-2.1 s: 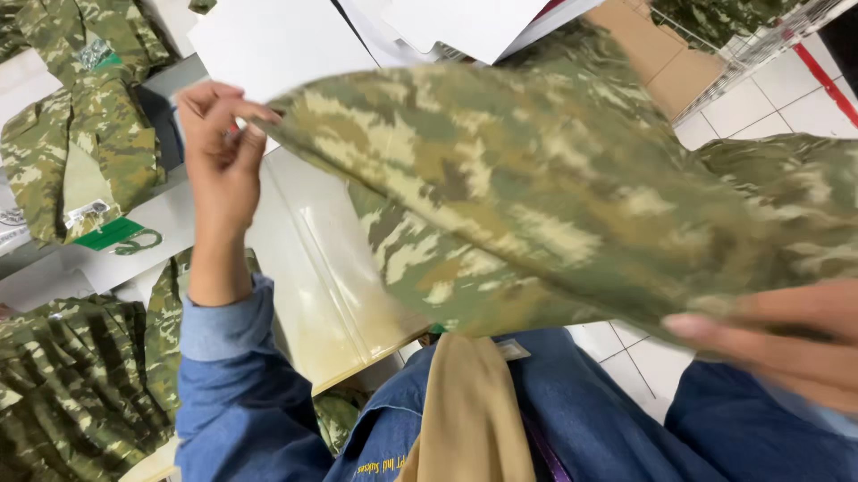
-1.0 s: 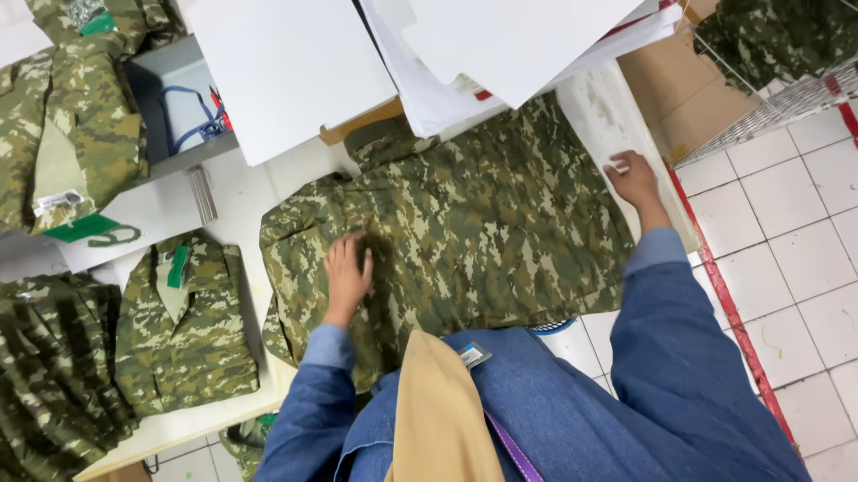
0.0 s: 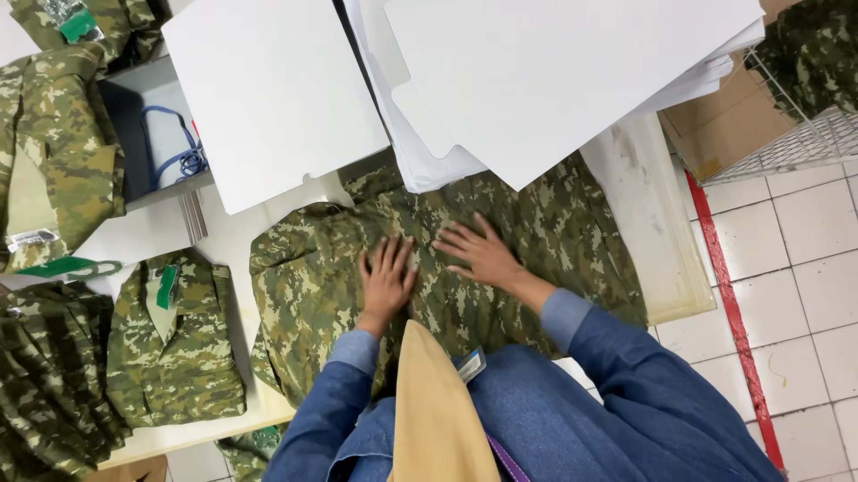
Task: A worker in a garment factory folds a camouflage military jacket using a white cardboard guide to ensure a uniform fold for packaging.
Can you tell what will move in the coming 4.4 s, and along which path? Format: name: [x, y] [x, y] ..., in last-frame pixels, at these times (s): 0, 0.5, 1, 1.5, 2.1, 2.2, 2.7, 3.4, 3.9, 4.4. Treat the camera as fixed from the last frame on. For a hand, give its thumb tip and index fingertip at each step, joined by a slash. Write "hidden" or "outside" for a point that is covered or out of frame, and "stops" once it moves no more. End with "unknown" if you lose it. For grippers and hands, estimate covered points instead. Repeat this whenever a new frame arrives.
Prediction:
camouflage jacket: [449, 274] [449, 274] [449, 274] [449, 274] [449, 274] [449, 274] [434, 290] stops
white cardboard folding guide: [556, 74] [556, 74] [556, 74] [556, 74] [556, 74] [556, 74] [556, 74] [556, 74] [589, 83] [539, 169]
left hand: [418, 272]/[413, 245] [419, 349]/[415, 322] [335, 374]/[318, 356] [275, 301]/[268, 301] [281, 290]/[269, 296] [305, 306]/[292, 306] [332, 329]/[308, 306] [332, 331]/[306, 305] [316, 361]/[300, 335] [333, 395]/[341, 374]
right hand: [448, 274]/[435, 249] [455, 315]/[433, 296] [615, 268]/[627, 240] [532, 279]/[537, 249] [534, 272]/[538, 244] [472, 278]/[467, 258] [332, 330]/[321, 317] [737, 330]/[802, 330] [420, 116]/[455, 62] [409, 217]/[384, 183]

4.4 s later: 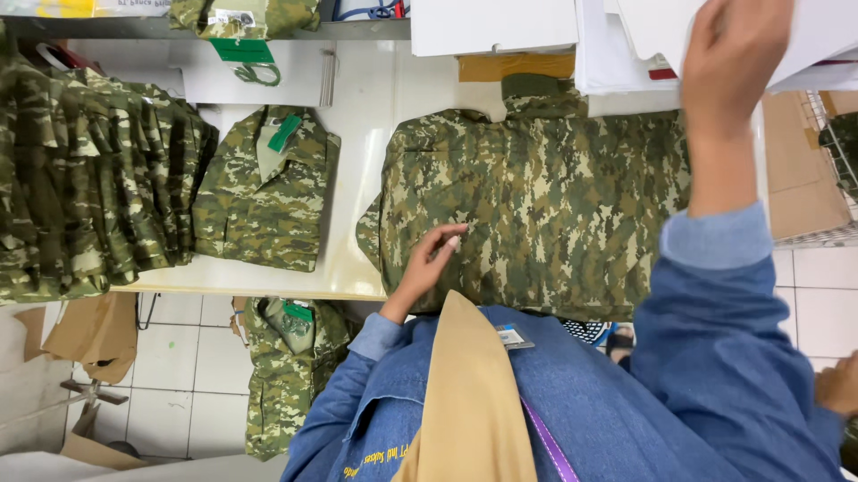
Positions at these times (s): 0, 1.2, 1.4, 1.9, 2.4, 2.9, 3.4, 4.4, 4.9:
camouflage jacket: [550, 214] [591, 208] [592, 212] [587, 213] [583, 210] [561, 209] [561, 209] [584, 207] [576, 232]
white cardboard folding guide: [804, 29] [482, 227] [484, 228] [483, 229] [475, 229] [455, 232] [450, 228] [470, 255] [464, 256]
left hand: [457, 249]/[466, 236] [381, 238]/[361, 222] [373, 234]/[360, 223] [367, 231]/[364, 217] [363, 229]/[368, 213] [399, 232]/[403, 205] [416, 234]/[404, 205] [408, 227]/[416, 208] [425, 263]/[413, 230]
right hand: outside [544, 230]/[550, 219] [540, 231]/[546, 220] [543, 231]/[549, 221] [530, 229]/[535, 221] [504, 235]/[531, 205] [494, 235]/[519, 207] [511, 221]/[499, 219] [691, 191]/[673, 188]

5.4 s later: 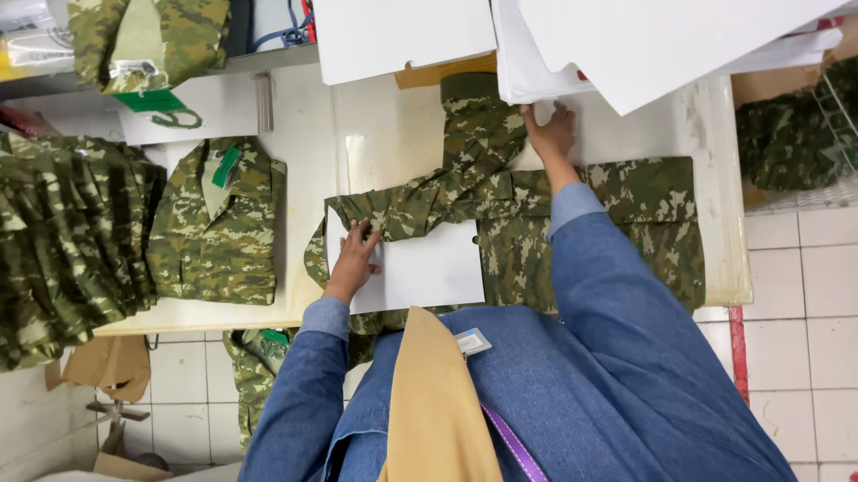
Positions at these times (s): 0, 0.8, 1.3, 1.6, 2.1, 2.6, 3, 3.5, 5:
camouflage jacket: [523, 228] [520, 244] [503, 242] [508, 244] [504, 256] [508, 236] [485, 237] [509, 232] [506, 234]
white cardboard folding guide: [422, 270] [414, 281] [409, 288] [406, 288] [403, 289] [339, 239] [334, 230] [336, 232] [344, 222]
left hand: [381, 277]/[380, 241] [375, 274]/[376, 245] [382, 295]/[374, 262] [373, 308]/[375, 269] [371, 309]/[375, 266] [379, 288]/[376, 256] [370, 264]/[363, 258] [373, 260]/[366, 253] [375, 249]/[367, 249]
right hand: [520, 107]/[557, 105] [672, 233]/[659, 244] [495, 245]/[509, 217] [455, 380]/[460, 385] [460, 377]/[447, 345] [440, 215]/[470, 210] [461, 204]/[452, 209] [660, 307]/[667, 278] [655, 241]/[661, 201]

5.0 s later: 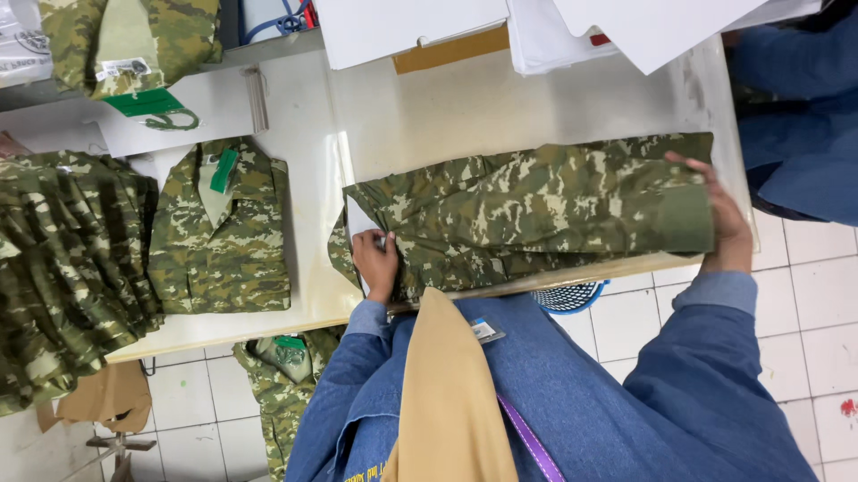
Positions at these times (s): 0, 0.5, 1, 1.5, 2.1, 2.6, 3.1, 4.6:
camouflage jacket: [523, 214] [527, 212] [519, 205] [501, 215] [480, 241] [464, 246] [465, 246] [542, 224]
white cardboard folding guide: [358, 218] [358, 217] [360, 218] [355, 231] [348, 236] [348, 236] [352, 232] [363, 242]
left hand: [392, 242]/[384, 243] [394, 241]/[386, 246] [401, 238]/[393, 243] [398, 243]/[390, 247] [396, 243]/[377, 244] [400, 244]/[372, 242] [398, 240]/[380, 241] [428, 253]/[429, 222]
right hand: [681, 204]/[687, 163] [589, 127]/[605, 103] outside [516, 44]/[515, 25] [390, 240]/[385, 242] [385, 248]/[380, 243] [390, 236]/[394, 241] [635, 216]/[663, 210]

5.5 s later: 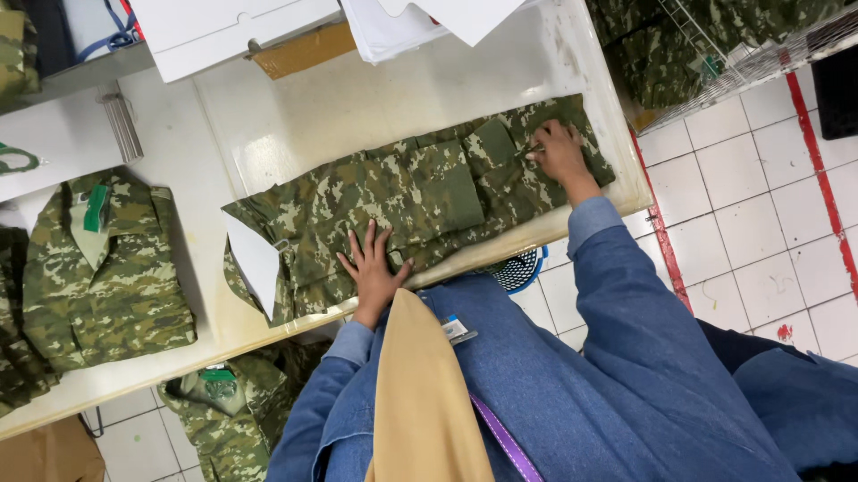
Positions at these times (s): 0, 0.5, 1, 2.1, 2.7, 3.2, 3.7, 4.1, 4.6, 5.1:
camouflage jacket: [416, 201] [398, 202] [305, 215] [285, 172] [285, 172] [317, 204] [320, 202] [330, 204] [332, 214] [356, 224]
white cardboard folding guide: [255, 261] [230, 160] hidden hidden hidden hidden hidden hidden [297, 151] [304, 203]
left hand: [413, 270]/[392, 237] [366, 250]/[373, 238] [350, 295]/[338, 281] [343, 245]/[319, 217] [330, 254]/[311, 229] [273, 174]/[267, 187] [304, 209]/[273, 164] [306, 207]/[273, 169] [300, 207]/[282, 186] [336, 265]/[321, 255]
right hand: [526, 159]/[536, 146] [537, 227]/[540, 202] [238, 186]/[254, 183] [336, 239]/[320, 211] [344, 235]/[339, 218] [309, 161]/[356, 157] [331, 167]/[302, 117] [337, 169]/[317, 137] [323, 153]/[323, 149] [283, 180]/[293, 162]

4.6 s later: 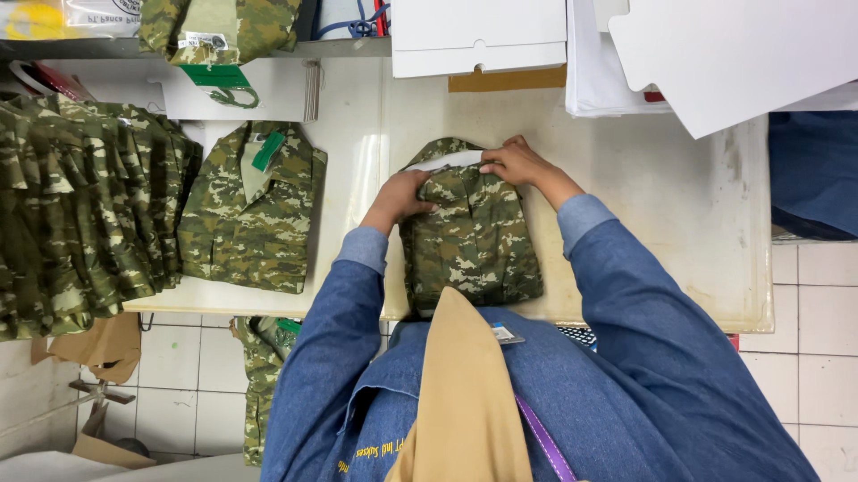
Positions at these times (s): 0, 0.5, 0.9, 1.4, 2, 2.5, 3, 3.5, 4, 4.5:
camouflage jacket: [469, 230] [490, 248] [480, 259] [482, 267] [477, 266] [483, 245] [483, 245] [485, 252] [483, 256] [484, 260]
white cardboard folding guide: [449, 161] [439, 208] [434, 220] [432, 208] [422, 214] [422, 202] [422, 202] [426, 202] [429, 204] [430, 209]
left hand: [442, 213]/[432, 188] [454, 276]/[441, 261] [428, 285]/[431, 267] [456, 257]/[436, 237] [435, 263]/[436, 236] [458, 255]/[445, 221] [454, 238]/[437, 208] [444, 201]/[426, 204] [441, 202]/[428, 203] [438, 205]/[430, 208]
right hand: [480, 173]/[478, 168] [443, 186]/[456, 173] [431, 184]/[451, 194] [427, 186]/[437, 188] [417, 191]/[430, 186] [464, 91]/[471, 86] [478, 60]/[487, 49] [443, 197]/[443, 197] [427, 192]/[421, 185] [431, 201]/[423, 201]

